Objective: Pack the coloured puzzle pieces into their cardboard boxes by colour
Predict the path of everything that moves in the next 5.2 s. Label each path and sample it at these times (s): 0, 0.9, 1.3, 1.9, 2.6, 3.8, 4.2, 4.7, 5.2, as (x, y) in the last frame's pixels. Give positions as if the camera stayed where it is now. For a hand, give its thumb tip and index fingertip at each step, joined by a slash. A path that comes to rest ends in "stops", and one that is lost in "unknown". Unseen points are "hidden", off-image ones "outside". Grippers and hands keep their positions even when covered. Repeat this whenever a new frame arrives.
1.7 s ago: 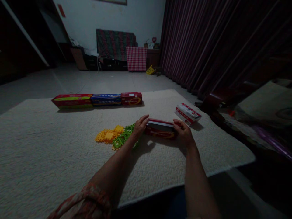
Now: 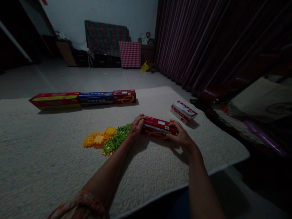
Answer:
red cardboard box with gold swirl: (157, 127) (157, 127) (156, 127) (160, 128) (158, 128) (160, 129) (161, 131) (157, 130) (150, 102)
left hand: (143, 120)/(146, 119) (145, 124)/(147, 118) (143, 125)/(147, 118) (144, 129)/(147, 117) (144, 132)/(145, 117) (145, 125)/(146, 118) (144, 127)/(147, 118) (144, 124)/(147, 116) (117, 111)/(120, 108)
right hand: (167, 135)/(168, 127) (161, 128)/(161, 124) (161, 128)/(160, 124) (153, 126)/(154, 123) (145, 127)/(144, 121) (149, 127)/(143, 122) (151, 136)/(145, 124) (164, 136)/(156, 122) (156, 105)/(151, 97)

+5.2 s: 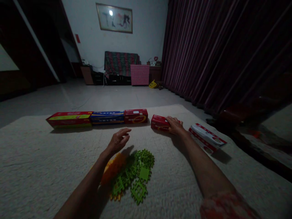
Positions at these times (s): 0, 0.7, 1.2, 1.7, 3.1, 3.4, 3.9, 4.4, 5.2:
red cardboard box with gold swirl: (164, 124) (163, 117) stops
red cardboard box with gold swirl: (136, 116) (136, 116) (136, 116) (136, 116) (117, 218) (119, 196) (121, 159) (120, 205) (122, 159)
pile of yellow puzzle pieces: (114, 168) (114, 168) (114, 168) (114, 168) (114, 168) (107, 166) (96, 152) (92, 163) (98, 147)
pile of green puzzle pieces: (136, 172) (136, 172) (136, 172) (136, 172) (136, 172) (133, 170) (131, 164) (128, 159) (139, 146)
right hand: (171, 128)/(165, 118) (167, 118)/(163, 113) (157, 118)/(152, 108) (137, 120)/(134, 111) outside/(116, 188) (124, 213)/(118, 176) (127, 168)/(122, 148) (122, 210)/(118, 182) (126, 161)/(120, 148)

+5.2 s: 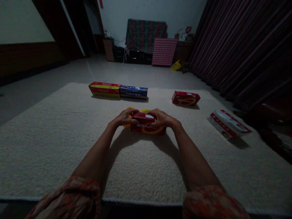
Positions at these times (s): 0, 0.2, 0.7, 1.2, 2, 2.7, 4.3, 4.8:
pile of green puzzle pieces: (163, 116) (164, 115) (159, 111) stops
left hand: (138, 122)/(139, 112) (137, 122)/(139, 111) (139, 120)/(138, 111) (139, 122)/(138, 109) (138, 120)/(138, 109) (132, 122)/(136, 109) (136, 121)/(136, 106) (137, 121)/(136, 106)
right hand: (150, 125)/(146, 115) (148, 124)/(145, 112) (160, 123)/(158, 114) (160, 124)/(157, 111) (163, 125)/(159, 112) (162, 125)/(159, 111) (150, 120)/(145, 112) (154, 120)/(148, 112)

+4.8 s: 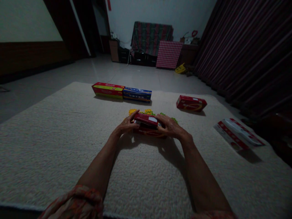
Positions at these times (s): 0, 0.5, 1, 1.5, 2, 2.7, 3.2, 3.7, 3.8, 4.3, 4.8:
red cardboard box with gold swirl: (150, 126) (152, 126) (153, 127) (153, 127) (153, 127) (150, 127) (150, 127) (150, 127) (151, 127) (154, 119) (147, 115)
pile of red puzzle pieces: hidden hidden (153, 127) (153, 127) (152, 127) (150, 127) (150, 127) (151, 127) (151, 127) (153, 124) (145, 119)
left hand: (139, 126)/(139, 110) (139, 126)/(139, 108) (142, 124)/(142, 112) (142, 123)/(141, 111) (142, 123)/(146, 116) (131, 117)/(135, 114) (138, 116)/(138, 113) (138, 118)/(142, 110) (137, 117)/(143, 110) (136, 116)/(141, 106) (132, 113)/(133, 106)
right hand: (158, 126)/(151, 117) (166, 114)/(169, 104) (167, 112)/(171, 108) (164, 124)/(164, 120) (174, 124)/(170, 117) (163, 126)/(166, 126) (163, 125)/(167, 124) (167, 126)/(169, 121) (168, 126)/(169, 120) (169, 122)/(171, 115) (162, 119)/(161, 113)

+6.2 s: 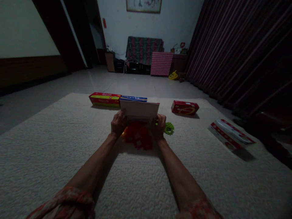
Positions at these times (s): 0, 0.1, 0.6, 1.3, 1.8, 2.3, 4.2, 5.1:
red cardboard box with gold swirl: (139, 114) (139, 113) (140, 111) (152, 137) (153, 149) (153, 149) (149, 148) (149, 149)
pile of red puzzle pieces: (139, 136) (140, 137) (123, 135) stops
left hand: (125, 116)/(124, 110) (125, 115)/(124, 108) (126, 113)/(126, 106) (133, 133)/(137, 123) (137, 142)/(136, 128) (124, 134)/(125, 129) unknown
right hand: (155, 119)/(154, 114) (155, 118)/(154, 113) (156, 116)/(155, 112) (169, 136)/(168, 132) (170, 145)/(168, 141) (180, 139)/(182, 135) (167, 147)/(166, 141) (165, 143)/(164, 139)

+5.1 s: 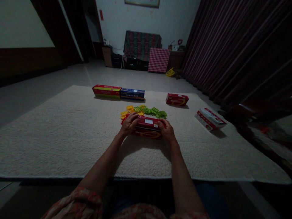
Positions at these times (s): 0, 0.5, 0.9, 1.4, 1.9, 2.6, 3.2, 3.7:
red cardboard box with gold swirl: (146, 127) (146, 127) (146, 126) (148, 124) (156, 97) stops
left hand: (138, 119)/(139, 116) (137, 122)/(139, 116) (136, 122)/(138, 116) (138, 120)/(140, 114) (134, 96)/(133, 94) (124, 98)/(124, 96) (122, 99)/(122, 97) (120, 100)/(120, 98)
right hand: (158, 121)/(158, 121) (156, 124)/(156, 119) (155, 128)/(156, 118) (155, 133)/(156, 116) (161, 103)/(163, 93) unknown

